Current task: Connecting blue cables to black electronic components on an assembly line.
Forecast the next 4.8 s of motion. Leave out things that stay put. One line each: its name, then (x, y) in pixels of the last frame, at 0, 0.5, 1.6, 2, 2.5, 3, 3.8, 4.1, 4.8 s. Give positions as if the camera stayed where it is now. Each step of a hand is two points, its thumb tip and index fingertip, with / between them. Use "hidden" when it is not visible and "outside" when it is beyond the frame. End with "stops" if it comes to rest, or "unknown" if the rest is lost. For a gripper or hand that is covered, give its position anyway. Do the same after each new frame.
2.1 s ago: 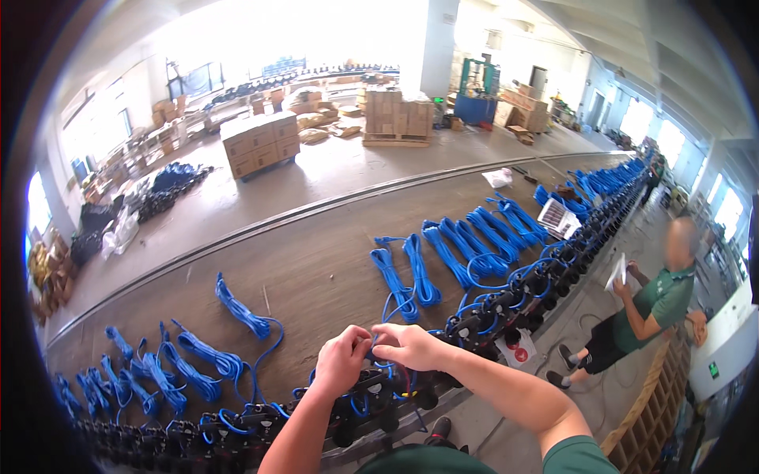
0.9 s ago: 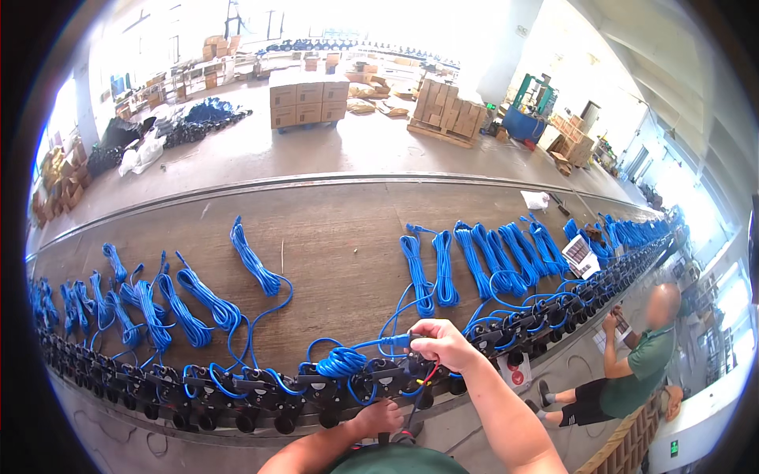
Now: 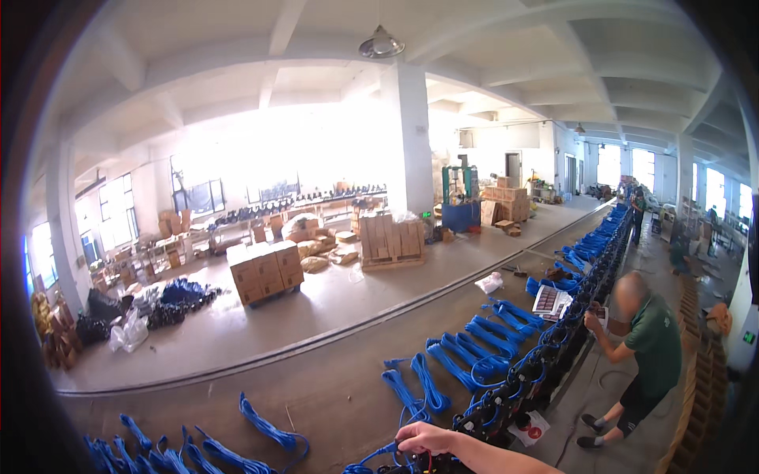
black test socket with red and yellow wires: (400, 446) (397, 444) (482, 375) (477, 383) (477, 384) (480, 382) (466, 379) (455, 398) (452, 411)
bundled blue power cable: (359, 468) outside (334, 457) stops
bundled blue power cable: (428, 384) (428, 384) (428, 384) (428, 384) (418, 396) (404, 403) (428, 434) (437, 432) (445, 432)
left hand: outside outside (307, 440)/(300, 431) (413, 429)/(404, 431) (390, 391)/(389, 398) (390, 423)/(379, 412) (395, 385)/(407, 388) (434, 398)/(432, 397) (440, 409)/(439, 409)
right hand: (401, 447)/(395, 444) (395, 444)/(390, 446) (482, 383)/(478, 377) (478, 385)/(476, 378) (478, 386)/(476, 378) (478, 386)/(477, 378) (470, 380)/(464, 374) (460, 397)/(448, 396) (457, 411)/(435, 398)

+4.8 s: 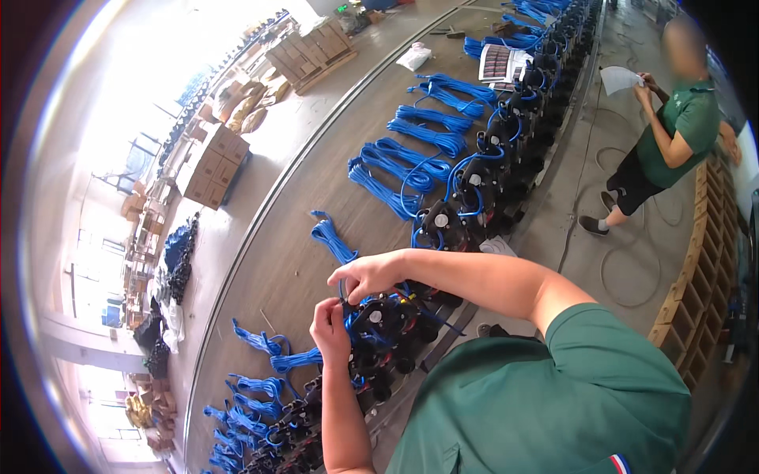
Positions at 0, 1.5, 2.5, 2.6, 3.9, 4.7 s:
black test socket with red and yellow wires: (351, 299) (359, 280) (356, 277) (356, 277) (352, 282) (361, 275)
left hand: (334, 304)/(337, 300) (452, 321)/(447, 322) (438, 311)/(440, 301) (438, 311)/(440, 301) (419, 337)/(420, 327) (365, 292)/(349, 270)
right hand: (352, 304)/(330, 284) (357, 286)/(350, 281) (354, 284)/(350, 280) (354, 284)/(350, 280) (358, 290)/(343, 279) (364, 273)/(360, 270)

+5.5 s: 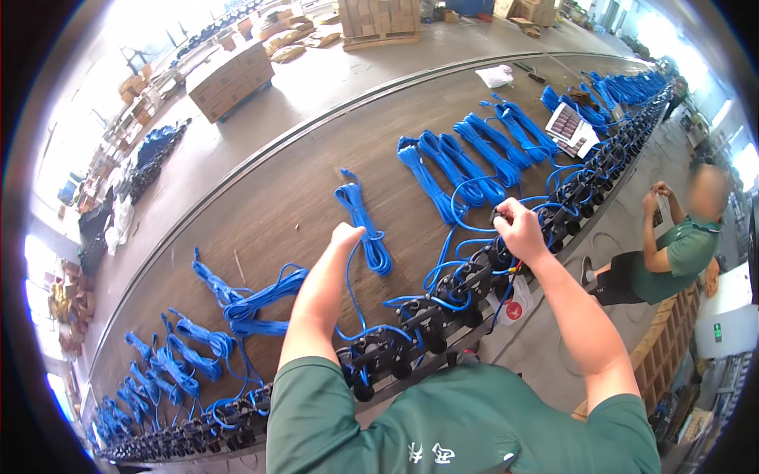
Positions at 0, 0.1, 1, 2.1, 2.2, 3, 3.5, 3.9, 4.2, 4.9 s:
black test socket with red and yellow wires: (497, 217) (499, 219) (488, 231) (431, 270) stops
bundled blue power cable: (363, 226) (363, 224) (348, 292) (342, 353) (341, 356) (343, 350) (342, 354) (350, 344) stops
left hand: (363, 231)/(350, 234) (377, 230)/(353, 226) (324, 244)/(318, 233) (405, 280)/(404, 273) (404, 280)/(404, 275) (419, 282)/(409, 282) (424, 292)/(416, 286) (390, 375)/(390, 368) (421, 375)/(420, 369) (430, 356)/(423, 356)
right hand: (498, 218)/(499, 212) (499, 219)/(500, 214) (489, 232)/(485, 228) (425, 281)/(427, 264) (432, 275)/(426, 264) (437, 279)/(431, 269) (433, 282)/(423, 268) (427, 282)/(423, 273) stops

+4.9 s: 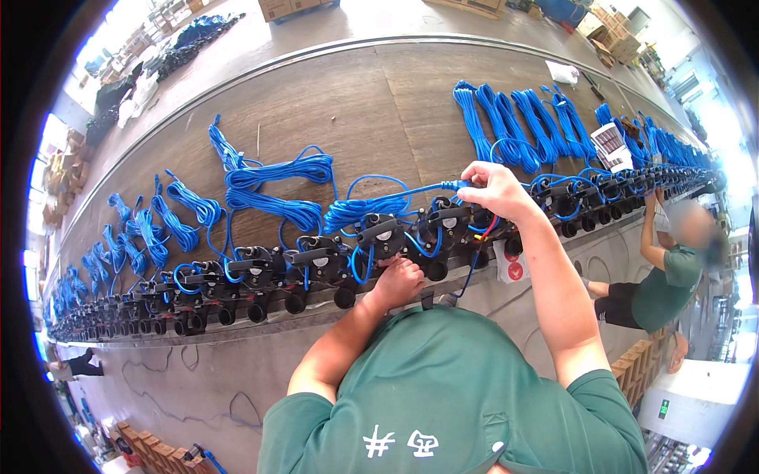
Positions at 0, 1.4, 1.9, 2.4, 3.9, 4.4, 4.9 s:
black test socket with red and yellow wires: (466, 186) (466, 188) (464, 192) (463, 194) (644, 169) (575, 162) (567, 161)
bundled blue power cable: (366, 210) (370, 208) (380, 207) (394, 201) (556, 171) (526, 93) (526, 93)
left hand: (423, 284)/(416, 281) (422, 284)/(417, 282) (422, 283)/(416, 282) (463, 208)/(462, 178) (473, 185)/(456, 171) (288, 52)/(270, 49) (470, 148)/(455, 150)
right hand: (462, 196)/(464, 185) (462, 197)/(463, 188) (464, 196)/(460, 185) (470, 202)/(466, 183) (654, 147)/(647, 147) (574, 165)/(575, 162) (566, 166)/(570, 164)

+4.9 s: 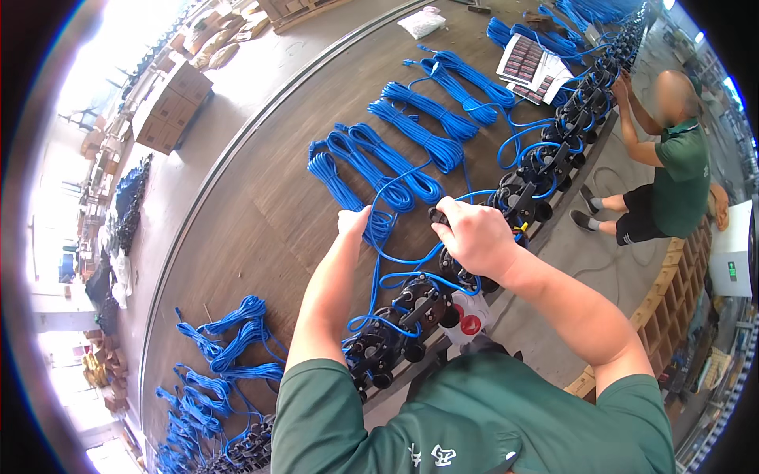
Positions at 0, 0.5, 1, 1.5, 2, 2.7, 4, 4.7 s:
black test socket with red and yellow wires: (438, 216) (439, 214) (444, 209) (490, 237) (395, 274) (393, 287) (403, 255) (401, 251)
bundled blue power cable: (345, 196) (246, 216) (280, 312) (349, 358) (340, 373) (349, 376) (362, 347) (357, 345)
left hand: (366, 207)/(356, 218) (260, 235)/(254, 235) (199, 296)/(215, 290) (318, 292)/(334, 269) (360, 282)/(371, 283) (373, 282)/(372, 288) (379, 332)/(374, 324) (426, 332)/(425, 332)
right hand: (439, 225)/(446, 213) (439, 224)/(445, 209) (440, 218)/(445, 201) (495, 247)/(482, 231) (404, 275)/(404, 277) (400, 286)/(405, 288) (395, 259)/(387, 247) (398, 253)/(389, 245)

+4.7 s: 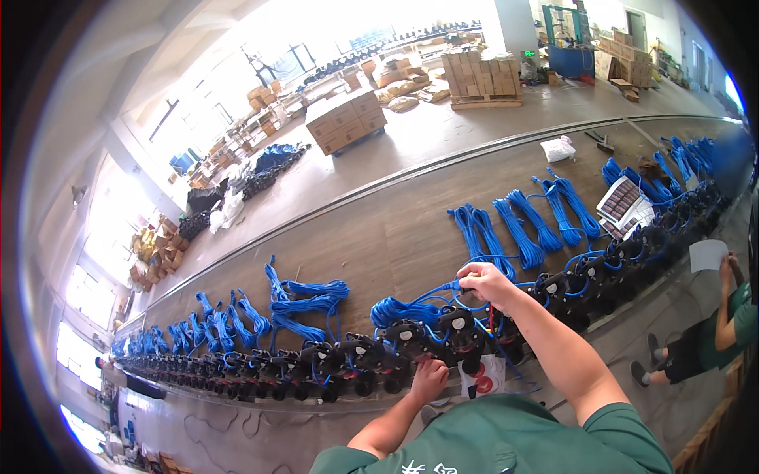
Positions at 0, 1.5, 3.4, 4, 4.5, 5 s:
black test socket with red and yellow wires: (464, 284) (458, 290) (532, 255) (549, 256) stops
bundled blue power cable: (406, 313) (400, 315) (381, 312) (366, 294) stops
bundled blue power cable: (472, 237) (472, 237) (472, 237) (472, 237) (476, 240) (411, 227)
left hand: (448, 374)/(447, 372) (443, 371)/(443, 369) (441, 305)/(440, 286) (390, 239)/(388, 240) (486, 252)/(470, 252) (413, 238)/(408, 230)
right hand: (461, 283)/(459, 278) (455, 284)/(450, 283) (530, 263)/(531, 257) (546, 258)/(550, 252) stops

